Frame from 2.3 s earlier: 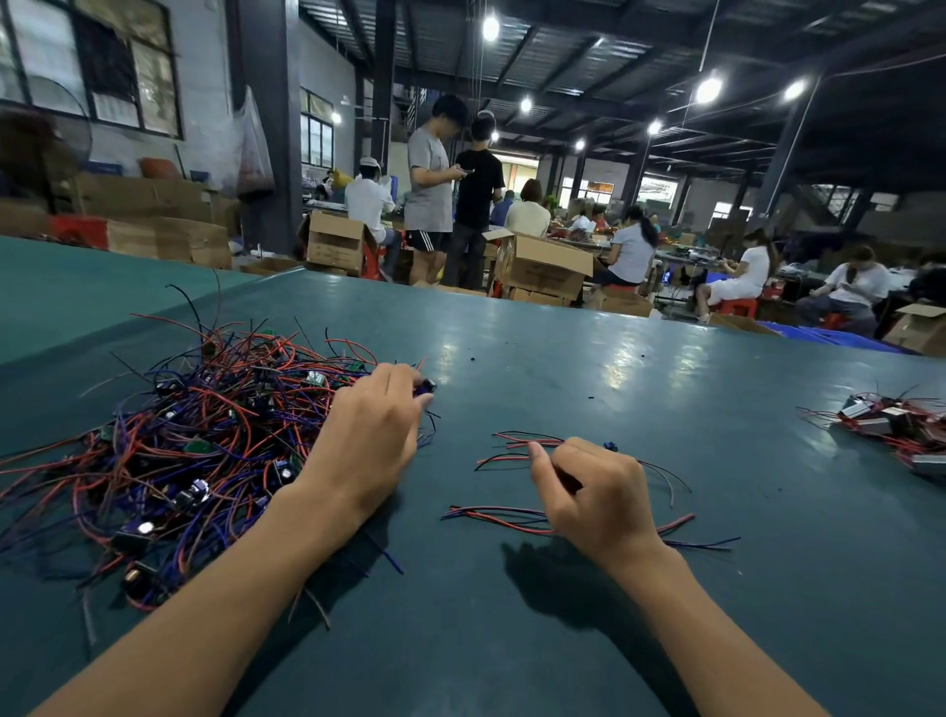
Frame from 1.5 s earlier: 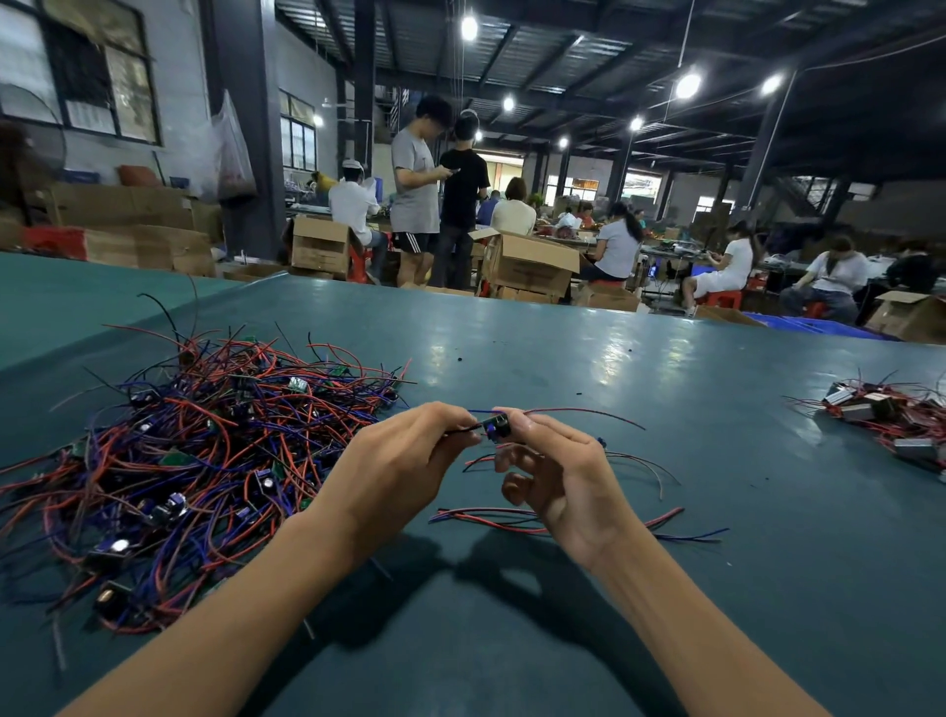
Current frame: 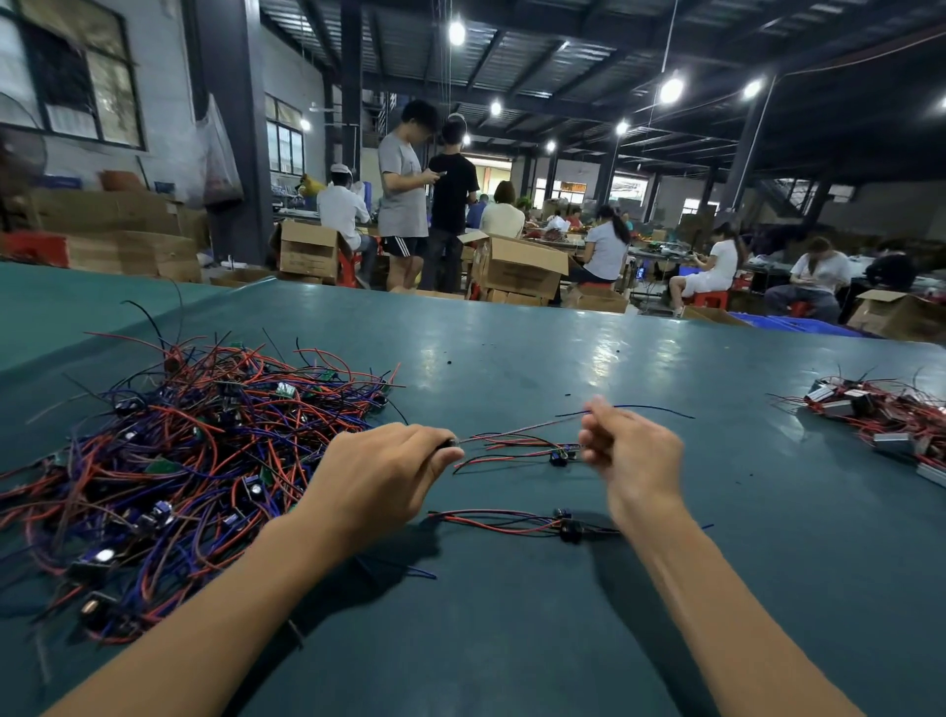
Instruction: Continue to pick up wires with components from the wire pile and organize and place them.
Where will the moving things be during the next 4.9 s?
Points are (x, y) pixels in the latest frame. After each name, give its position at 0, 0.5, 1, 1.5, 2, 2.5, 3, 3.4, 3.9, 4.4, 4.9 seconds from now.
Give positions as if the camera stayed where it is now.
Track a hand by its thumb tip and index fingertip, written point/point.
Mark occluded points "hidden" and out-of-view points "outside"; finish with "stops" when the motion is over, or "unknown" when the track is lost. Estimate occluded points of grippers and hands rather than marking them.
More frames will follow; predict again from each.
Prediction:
small circuit board with red and blue wires: (446, 444) (446, 437) (448, 441) (449, 442) (555, 376) hidden hidden hidden hidden hidden hidden
single blue wire: (621, 407) (609, 396) (585, 405) (585, 405) (632, 391) (661, 434) (509, 433) (515, 438) (492, 433) (514, 397) (504, 429)
green circuit board with four wires: hidden hidden hidden hidden hidden hidden hidden hidden (352, 352) (485, 438) (483, 477)
left hand: (455, 446)/(447, 441) (448, 438)/(448, 425) (454, 446)/(452, 430) (454, 447)/(452, 430) (557, 377)/(556, 364) (489, 429)/(488, 392) (311, 440)/(306, 420) (356, 409)/(344, 407) (415, 303)/(393, 283) (462, 345)/(466, 353) (468, 431)/(485, 436)
right hand: (591, 403)/(584, 413) (573, 393)/(563, 407) (548, 405)/(539, 420) (550, 406)/(540, 421) (592, 389)/(578, 386) (631, 457)/(632, 460) (517, 444)/(519, 453) (517, 442)/(523, 459) (514, 458)/(499, 468) (502, 407)/(452, 427) (451, 457)/(469, 479)

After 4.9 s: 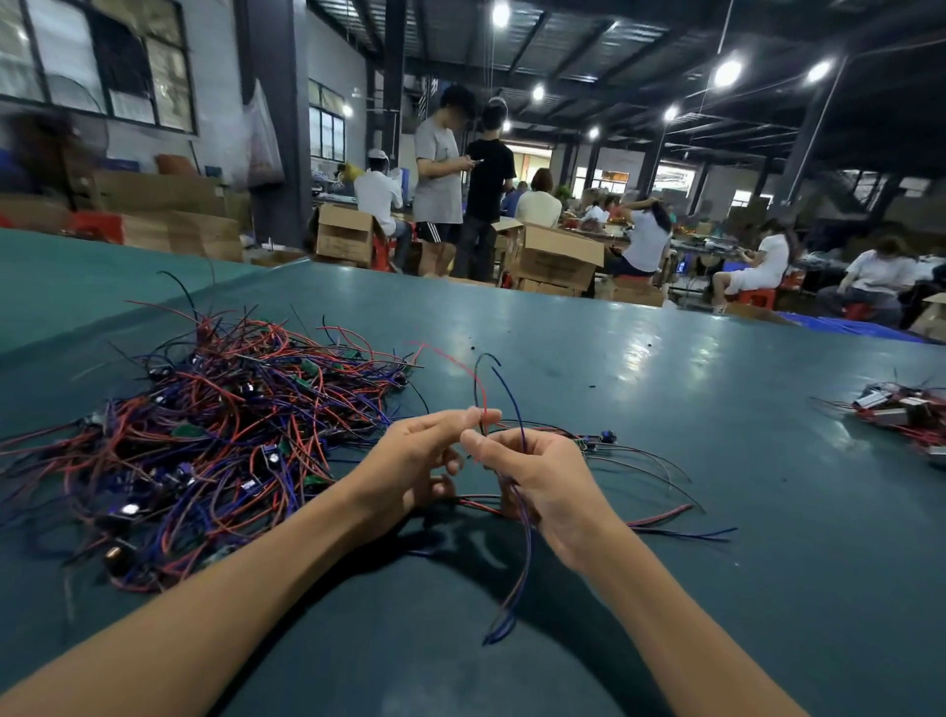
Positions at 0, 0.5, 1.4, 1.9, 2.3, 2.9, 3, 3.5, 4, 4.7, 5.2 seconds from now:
green circuit board with four wires: (494, 461) (459, 436) (465, 460) (471, 477) (456, 497) (441, 514) (445, 504) (468, 447) (468, 419) (444, 473) (448, 490)
left hand: (481, 414)/(499, 421) (450, 403)/(458, 425) (466, 415)/(475, 435) (473, 418)/(472, 430) (436, 392)/(427, 404) (405, 392)/(377, 409) (399, 384)/(377, 408) (409, 353)/(443, 393) (482, 420)/(483, 446) (408, 370)/(422, 387) (393, 363)/(420, 377)
right hand: (462, 438)/(479, 462) (490, 439)/(466, 463) (456, 434)/(443, 463) (459, 455)/(444, 484) (437, 467)/(420, 501) (422, 484)/(412, 521) (426, 473)/(416, 514) (455, 424)/(431, 445) (473, 411)/(446, 418) (431, 455)/(419, 484) (443, 443)/(441, 502)

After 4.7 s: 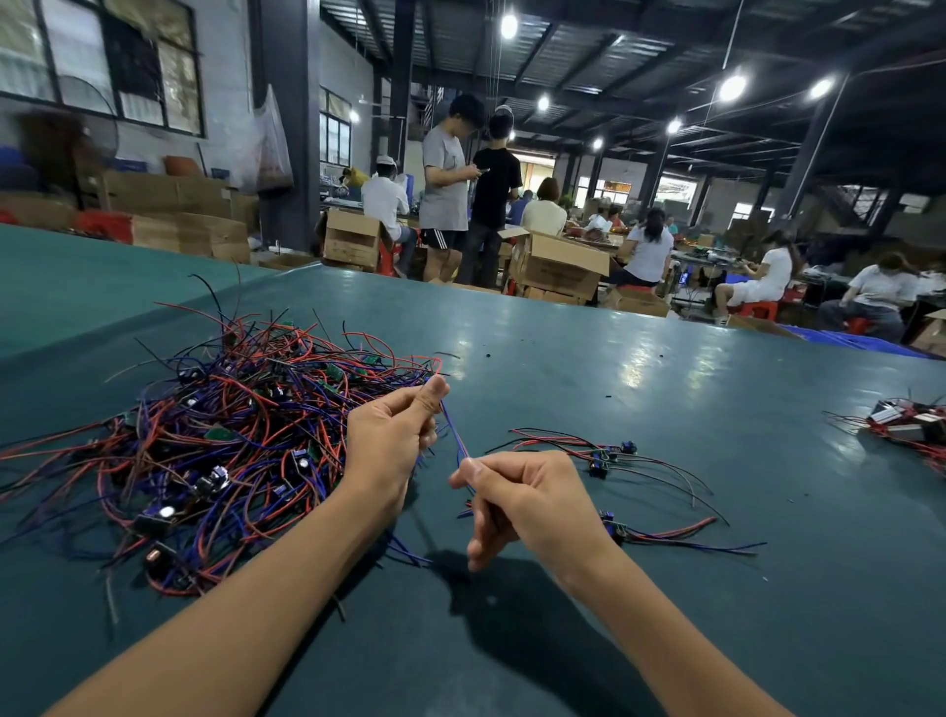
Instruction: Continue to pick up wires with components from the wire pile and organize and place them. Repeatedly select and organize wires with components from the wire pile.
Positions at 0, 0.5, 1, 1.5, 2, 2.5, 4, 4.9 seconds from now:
green circuit board with four wires: (476, 482) (484, 499) (556, 415) (618, 474) (617, 504) (612, 503) (613, 507) hidden
left hand: (441, 378)/(451, 395) (424, 370)/(449, 385) (535, 435)/(546, 455) (533, 490)/(541, 488) (495, 492)/(544, 494) (504, 479)/(530, 484) (504, 494)/(519, 497) (423, 498)/(388, 479)
right hand: (465, 463)/(453, 492) (480, 452)/(474, 510) (565, 396)/(535, 406) (690, 458)/(679, 464) (706, 512)/(703, 508) (720, 519)/(716, 518) (729, 519)/(741, 530) (523, 475)/(513, 467)

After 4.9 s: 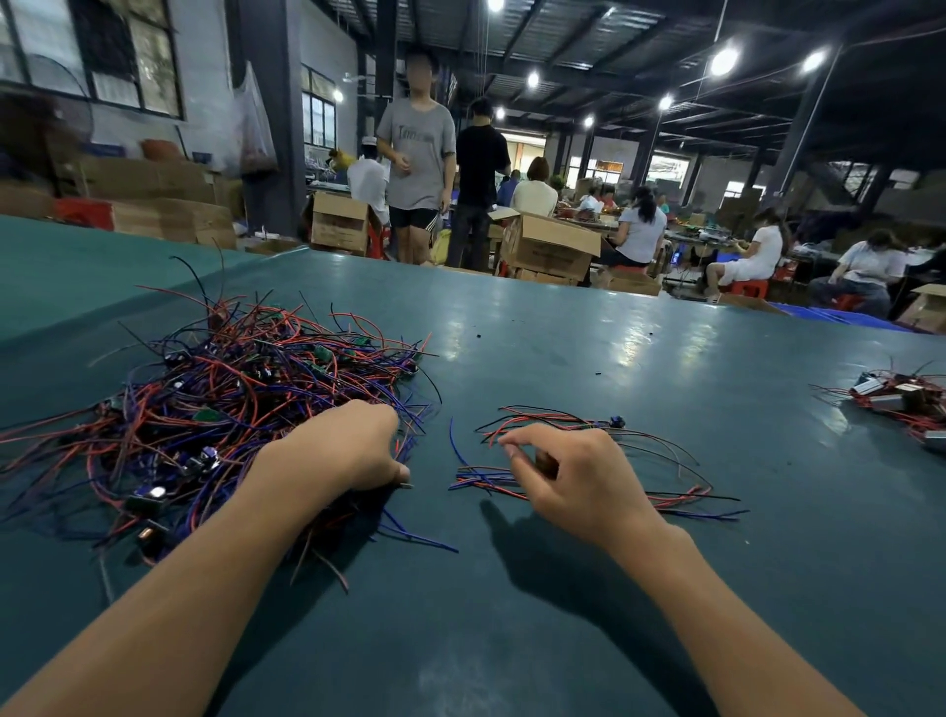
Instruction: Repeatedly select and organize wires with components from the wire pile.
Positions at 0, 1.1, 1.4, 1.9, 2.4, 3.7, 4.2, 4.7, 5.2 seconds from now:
green circuit board with four wires: hidden (501, 415) (504, 412) (479, 401) (431, 373) (433, 375) (447, 370) (492, 402) (495, 401)
left hand: (413, 474)/(378, 456) (509, 426)/(511, 402) (511, 420)/(509, 401) (490, 414)/(482, 393) (456, 362)/(457, 358) (434, 365)/(426, 346) (440, 371)/(454, 347) (477, 402)/(507, 368) (484, 396)/(510, 375)
right hand: (511, 448)/(501, 441) (515, 405)/(512, 441) (525, 398)/(520, 426) (587, 374)/(577, 385) (686, 376)/(643, 378) (477, 440)/(464, 469) (510, 395)/(477, 451) (488, 430)/(470, 440) (490, 428)/(472, 440)

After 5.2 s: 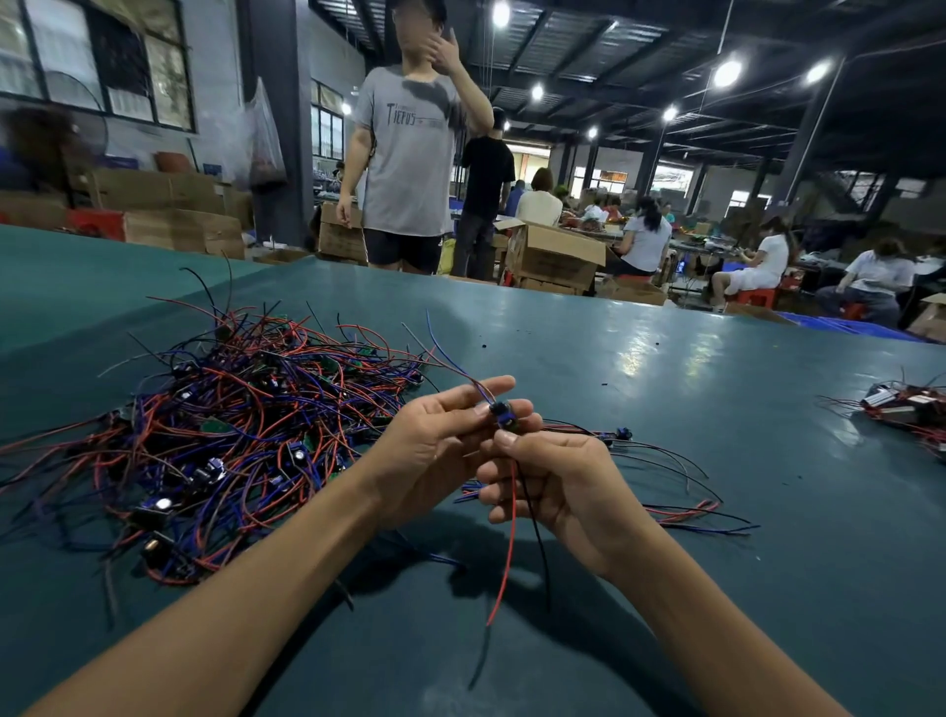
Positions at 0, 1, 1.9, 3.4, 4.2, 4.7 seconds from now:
green circuit board with four wires: (503, 414) (493, 428) (602, 496) stops
small circuit board with red wire: hidden hidden hidden (471, 379) (442, 348) (451, 353)
left hand: (491, 409)/(517, 387) (488, 397)/(499, 387) (507, 493)/(512, 487) (479, 395)/(487, 345) (437, 362)/(445, 333) (445, 363)/(445, 335)
right hand: (497, 441)/(479, 453) (504, 482)/(487, 505) (666, 514)/(642, 500) (516, 496)/(475, 464) (520, 440)/(518, 441) (501, 449)/(478, 446)

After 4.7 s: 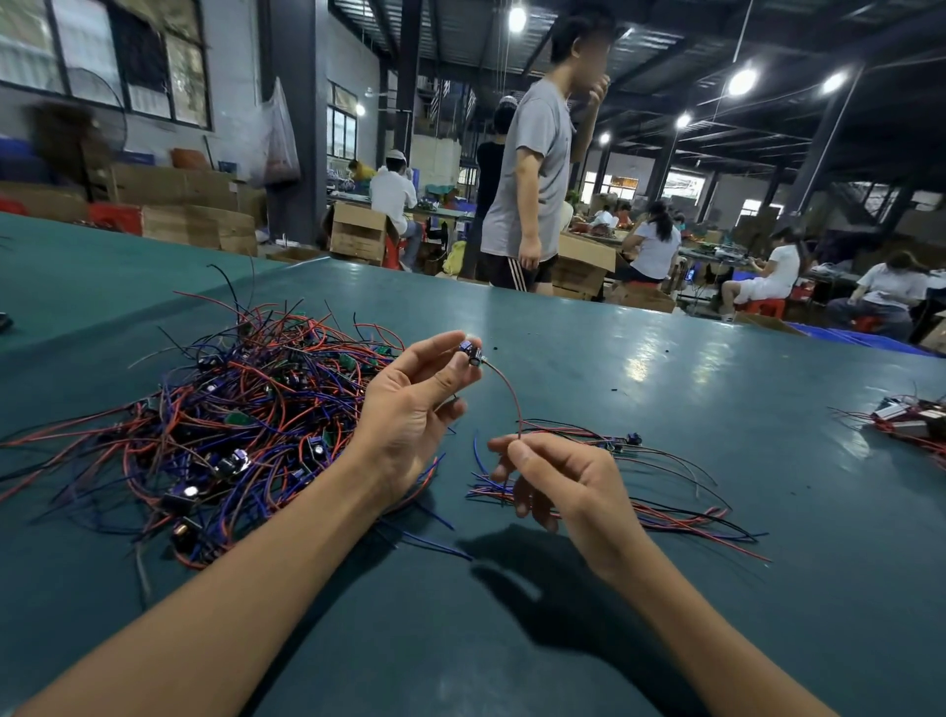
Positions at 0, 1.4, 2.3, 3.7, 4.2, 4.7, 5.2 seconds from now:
green circuit board with red and blue wires: hidden hidden hidden (504, 443) (526, 427) (492, 409) (522, 399)
left hand: (465, 363)/(465, 336) (363, 428)/(364, 419) (388, 404)/(395, 396) (527, 401)/(533, 375) (526, 439)/(517, 440) (498, 422)/(495, 402) (510, 398)/(506, 386)
right hand: (517, 449)/(494, 445) (497, 498)/(475, 490) (472, 511)/(453, 505) (516, 447)/(504, 440) (547, 420)/(533, 428) (653, 380)/(611, 402) (551, 393)/(520, 422)

